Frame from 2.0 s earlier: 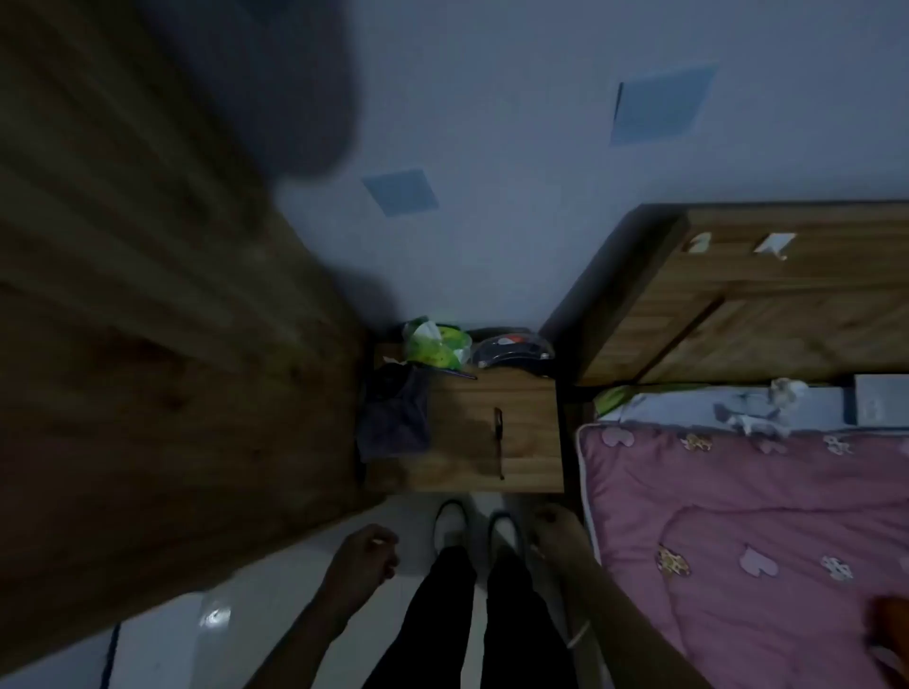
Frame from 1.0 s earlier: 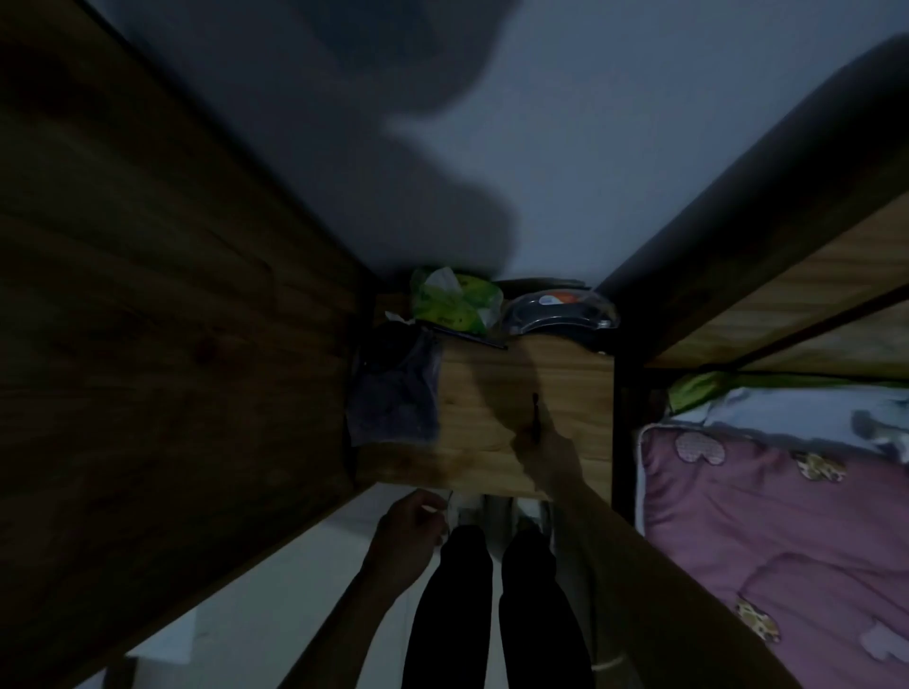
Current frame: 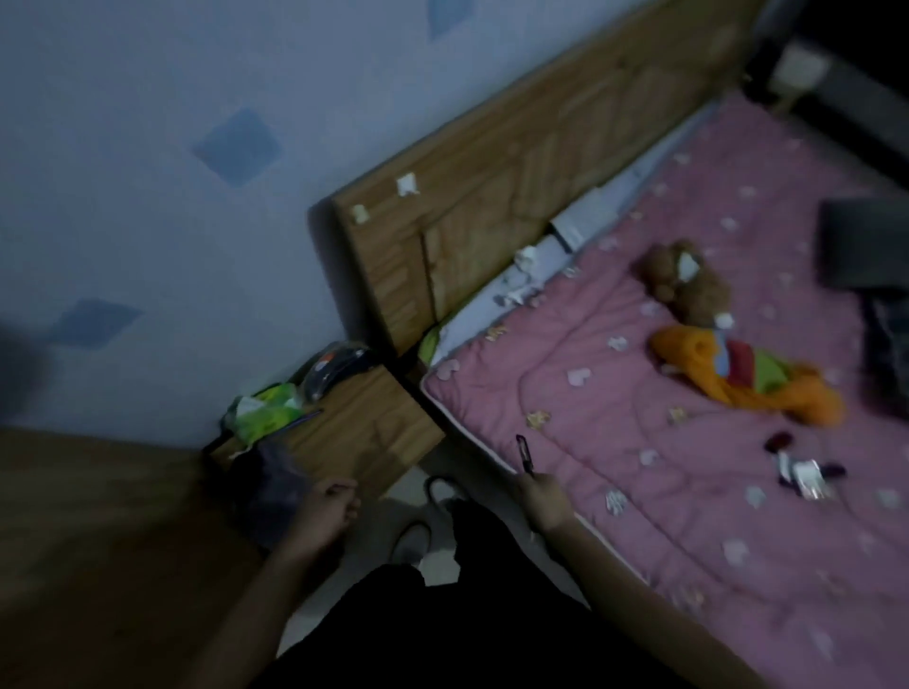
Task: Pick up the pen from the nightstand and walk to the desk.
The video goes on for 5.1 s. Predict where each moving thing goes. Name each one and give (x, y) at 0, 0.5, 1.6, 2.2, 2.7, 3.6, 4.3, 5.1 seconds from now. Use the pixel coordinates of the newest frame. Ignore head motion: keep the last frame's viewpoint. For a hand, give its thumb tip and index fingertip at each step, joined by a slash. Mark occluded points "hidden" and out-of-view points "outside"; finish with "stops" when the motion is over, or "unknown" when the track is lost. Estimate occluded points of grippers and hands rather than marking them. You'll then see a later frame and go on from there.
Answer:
black pen (barrel): (527, 463) outside outside outside outside outside outside outside
left hand: (348, 494)/(356, 492) (456, 526)/(465, 534) outside outside outside outside outside outside
right hand: (517, 480)/(518, 496) outside outside outside outside outside outside outside

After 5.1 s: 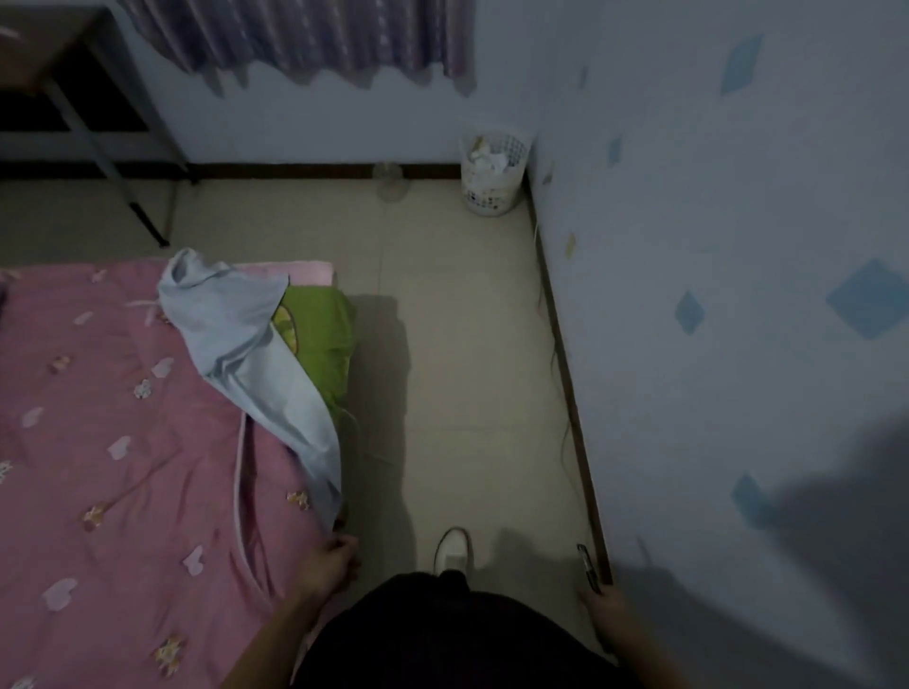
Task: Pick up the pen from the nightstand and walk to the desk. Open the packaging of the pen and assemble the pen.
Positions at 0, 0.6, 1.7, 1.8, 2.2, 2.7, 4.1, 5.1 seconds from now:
black pen (barrel): (589, 572) (567, 368) (472, 147) (463, 138) (397, 88) (303, 55) (100, 21) outside
left hand: (351, 550)/(358, 557) (383, 359)/(390, 357) (343, 157)/(348, 152) (334, 141)/(339, 137) (297, 123)/(303, 126) (257, 117)/(262, 118) (95, 62)/(102, 67) outside
right hand: (578, 587)/(572, 589) (559, 382)/(561, 399) (471, 159)/(477, 155) (463, 152)/(470, 143) (399, 99)/(405, 87) (309, 64)/(312, 59) (108, 27)/(114, 24) outside

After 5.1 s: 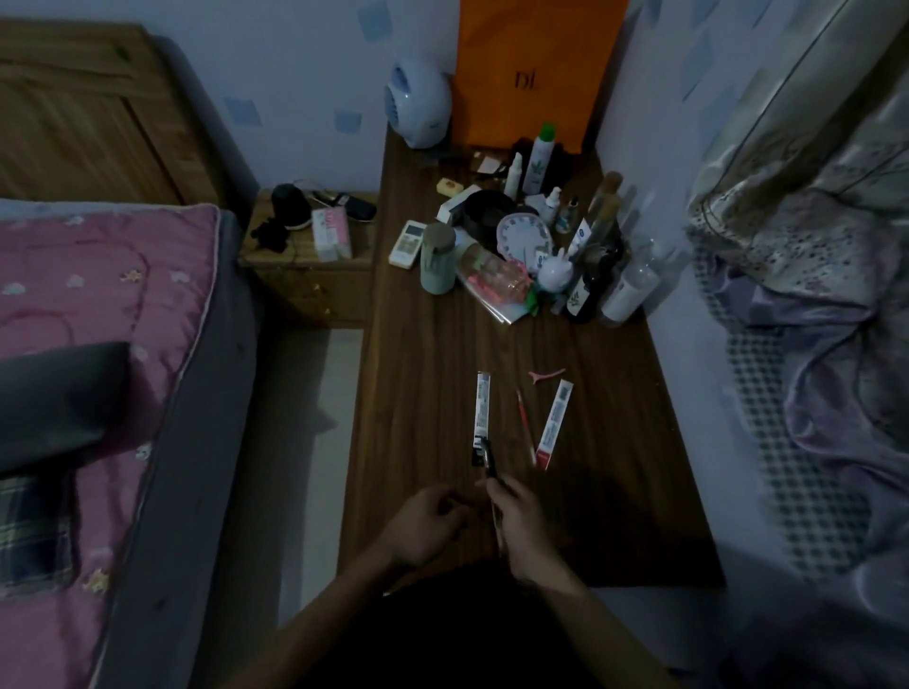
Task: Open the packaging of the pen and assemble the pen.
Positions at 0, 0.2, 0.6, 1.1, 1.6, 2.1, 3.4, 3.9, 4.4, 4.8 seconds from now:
black pen (barrel): (493, 480) (490, 462) (489, 487) (504, 507) (457, 524) (433, 512) (471, 497) (472, 503) (464, 504) (443, 502)
black pen cap: hidden hidden hidden hidden (569, 454) (536, 498) hidden hidden hidden hidden
left hand: (464, 509)/(470, 509) (486, 508)/(488, 508) (481, 515)/(489, 517) (512, 507)/(506, 524) (460, 522)/(475, 559) (443, 507)/(455, 534) (484, 492)/(484, 513) (487, 495)/(477, 526) (475, 501)/(468, 532) (457, 500)/(443, 525)
right hand: (486, 482)/(472, 483) (485, 461)/(469, 461) (498, 448)/(485, 459) (494, 470)/(502, 499) (538, 451)/(545, 466) (514, 507)/(521, 511) (486, 472)/(482, 478) (481, 483)/(485, 485) (473, 481)/(478, 485) (458, 481)/(456, 473)

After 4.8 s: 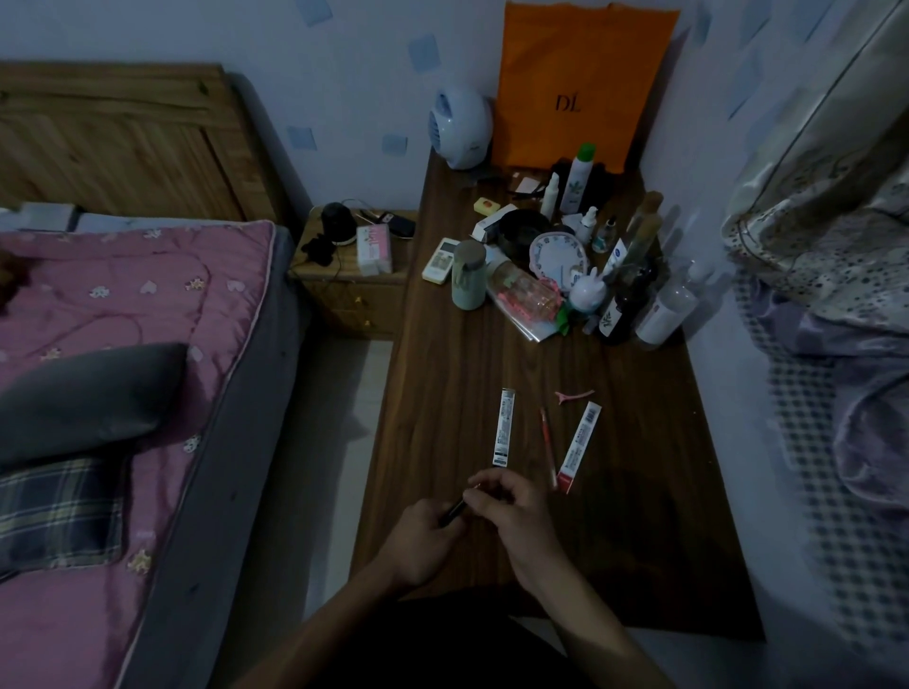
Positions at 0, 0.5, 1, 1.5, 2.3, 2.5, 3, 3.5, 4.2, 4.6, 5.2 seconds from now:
black pen (barrel): (450, 514) (433, 513) (456, 513) (484, 529) (514, 526) (512, 523) (508, 524) (488, 517) (496, 522) (509, 534) (505, 526)
thin clear pen refill: hidden hidden hidden hidden hidden hidden hidden hidden hidden (534, 499) (603, 470)
left hand: (466, 514)/(449, 538) (458, 510)/(432, 539) (470, 520)/(445, 545) (495, 533)/(478, 560) (521, 527)/(503, 556) (524, 520)/(508, 553) (523, 516)/(510, 552) (506, 508)/(499, 531) (510, 519)/(512, 544) (523, 531)/(508, 561) (517, 520)/(503, 558)
right hand: (465, 494)/(465, 487) (456, 498)/(450, 489) (514, 493)/(512, 481) (568, 532)/(568, 527) (563, 546)/(562, 533) (564, 533)/(565, 527) (516, 506)/(511, 497) (499, 493)/(490, 492) (508, 484)/(494, 490) (558, 456)/(538, 463) (603, 475)/(589, 483)

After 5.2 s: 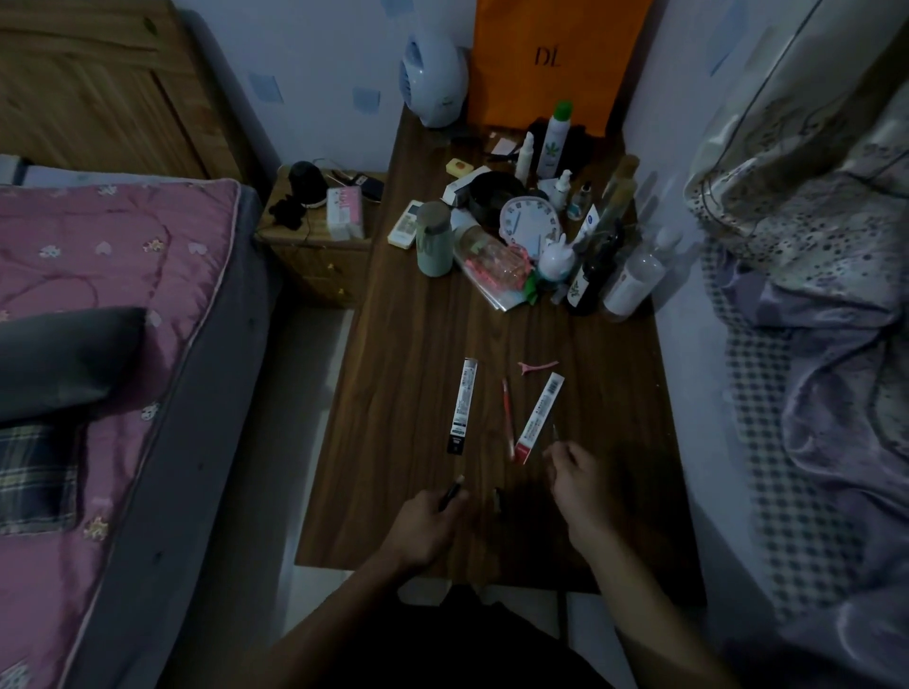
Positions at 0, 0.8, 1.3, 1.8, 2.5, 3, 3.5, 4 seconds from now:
black pen (barrel): (449, 496) (431, 480) (418, 486) (419, 484) (430, 523) stops
thin clear pen refill: (555, 440) (542, 479) (543, 482) (543, 480) hidden hidden hidden (562, 528)
black-and-white refill packet: (463, 405) (463, 405) (463, 405) (463, 405) (465, 394) (465, 399) (486, 421) (485, 468)
left hand: (466, 490)/(449, 527) (442, 473)/(430, 482) (428, 486)/(410, 496) (425, 487)/(414, 492) (461, 421)/(452, 421) (468, 421)/(453, 411) (476, 434)/(475, 443) (472, 479)/(469, 490)
right hand: (555, 445)/(541, 453) (537, 492)/(542, 489) (535, 498)/(542, 499) (539, 498)/(544, 500) (509, 451)/(506, 448) (519, 455)/(514, 450) (522, 435)/(520, 432) (526, 445)/(524, 432)

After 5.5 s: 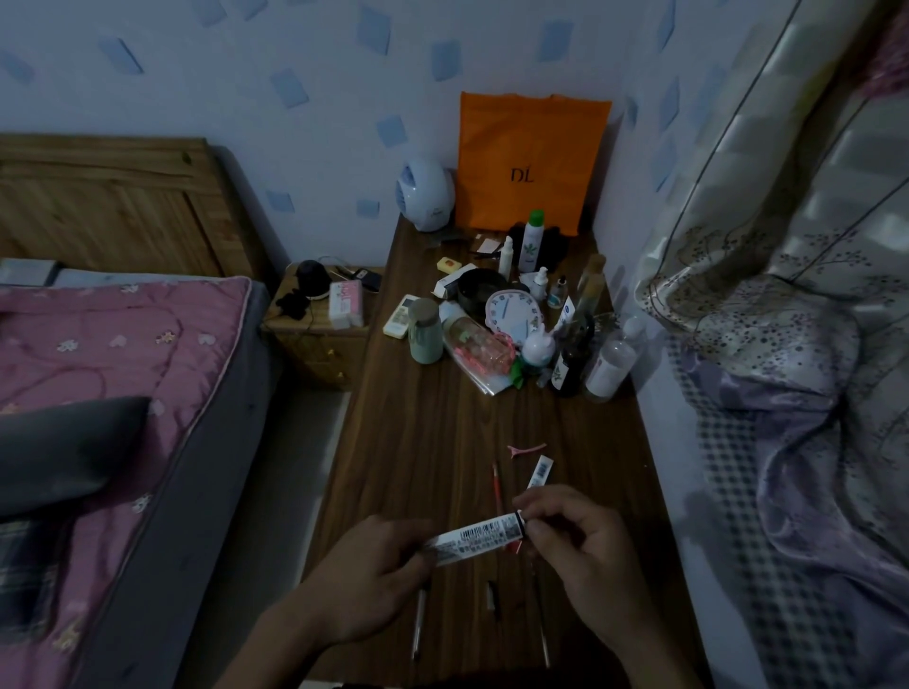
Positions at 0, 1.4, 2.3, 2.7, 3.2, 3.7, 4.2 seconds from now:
black-and-white refill packet: (470, 541) (461, 556) (454, 541) (397, 534) (375, 572) (373, 570) (367, 585)
black ink refill: hidden (543, 526) (588, 539) (561, 565) (532, 559) (524, 572) (489, 569)
left hand: (438, 544)/(421, 563) (436, 561)/(415, 576) (436, 555)/(432, 579) (392, 556)/(399, 579) (380, 587)/(379, 604) (384, 590)/(366, 595) (455, 569)/(452, 590)
right hand: (528, 525)/(519, 523) (572, 515)/(563, 515) (620, 471)/(605, 474) (564, 500)/(542, 510) (527, 505)/(507, 517) (527, 508)/(507, 512) (511, 521)/(496, 518)

